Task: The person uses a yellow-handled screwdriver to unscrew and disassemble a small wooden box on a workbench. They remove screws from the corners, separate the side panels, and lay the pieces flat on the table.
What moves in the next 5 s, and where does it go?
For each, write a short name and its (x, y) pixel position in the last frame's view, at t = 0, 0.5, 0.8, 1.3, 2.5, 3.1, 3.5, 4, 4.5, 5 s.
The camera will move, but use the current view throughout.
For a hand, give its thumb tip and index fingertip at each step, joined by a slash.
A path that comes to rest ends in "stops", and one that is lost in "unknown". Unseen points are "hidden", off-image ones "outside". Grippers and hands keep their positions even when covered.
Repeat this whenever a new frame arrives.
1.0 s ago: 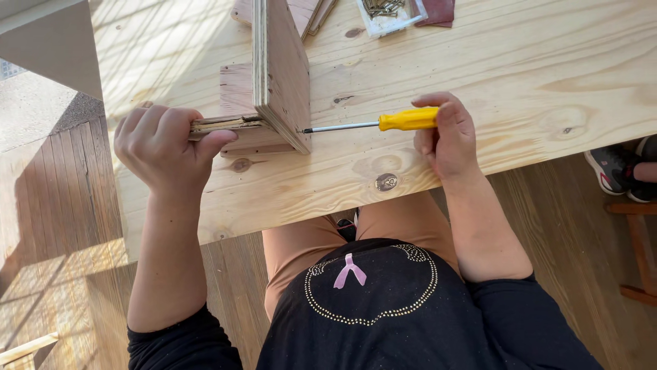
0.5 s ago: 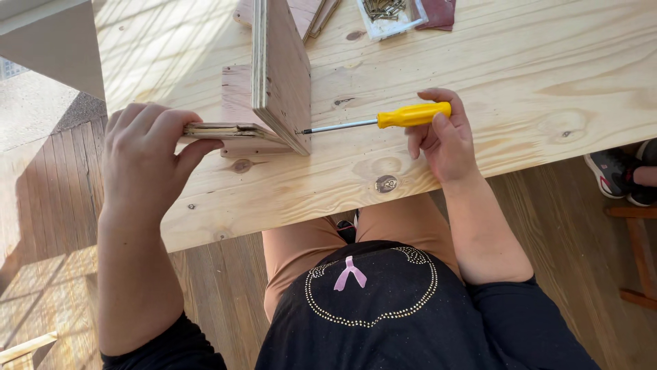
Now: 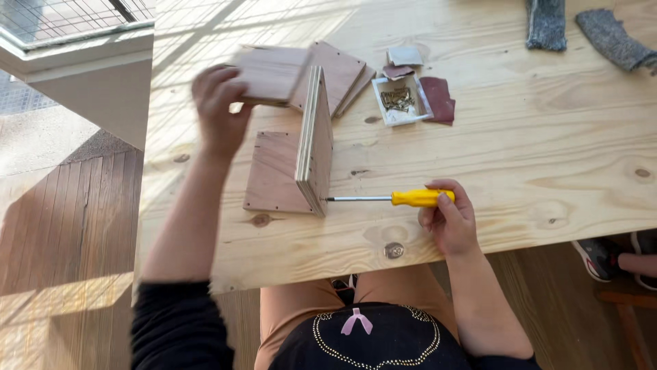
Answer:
yellow-handled screwdriver: (402, 197) (404, 195) (392, 191) (363, 179) (372, 191) (394, 207) (385, 209) (387, 207) (383, 204) (385, 199)
large plywood panel: (316, 139) (316, 139) (316, 139) (321, 132) (317, 137) (278, 136) (273, 151) (273, 158) (268, 157) (266, 153)
small plywood panel: (269, 75) (296, 89) (296, 89) (296, 89) (296, 89) hidden hidden hidden hidden hidden
left hand: (249, 90)/(244, 90) (297, 139)/(297, 117) (321, 226)/(299, 191) (317, 207)/(303, 194) (343, 207)/(296, 169) (270, 183)/(265, 200) (255, 189)/(241, 178) (253, 190)/(242, 180) (255, 193)/(240, 178) (258, 194)/(244, 181)
right hand: (441, 193)/(430, 187) (440, 195)/(432, 185) (404, 220)/(410, 200) (335, 197)/(337, 197) (366, 225)/(372, 183) (418, 215)/(422, 206) (412, 224)/(414, 214) (417, 229)/(418, 212) (415, 214)/(416, 207) (418, 214)/(422, 199)

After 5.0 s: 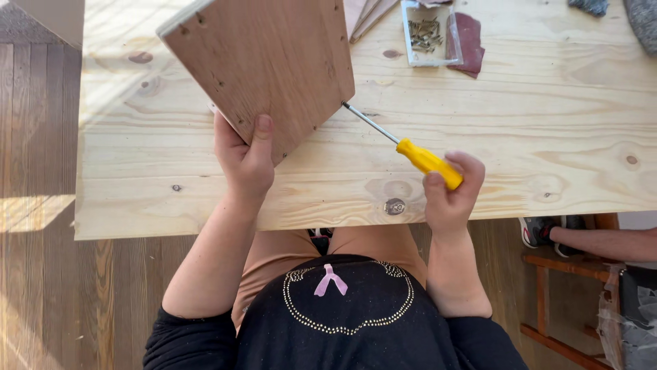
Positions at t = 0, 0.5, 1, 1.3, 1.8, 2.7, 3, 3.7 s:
large plywood panel: (269, 67) (271, 49) (272, 49) (267, 50) (266, 49) (267, 47) stops
left hand: (260, 119)/(243, 98) (261, 119)/(246, 102) (263, 118)/(252, 108) stops
right hand: (444, 170)/(447, 154) (448, 161)/(448, 144) (438, 168)/(458, 153) (437, 169)/(450, 144) (438, 168)/(454, 150) (452, 168)/(441, 151) (446, 165)/(454, 145) (434, 159)/(432, 142)

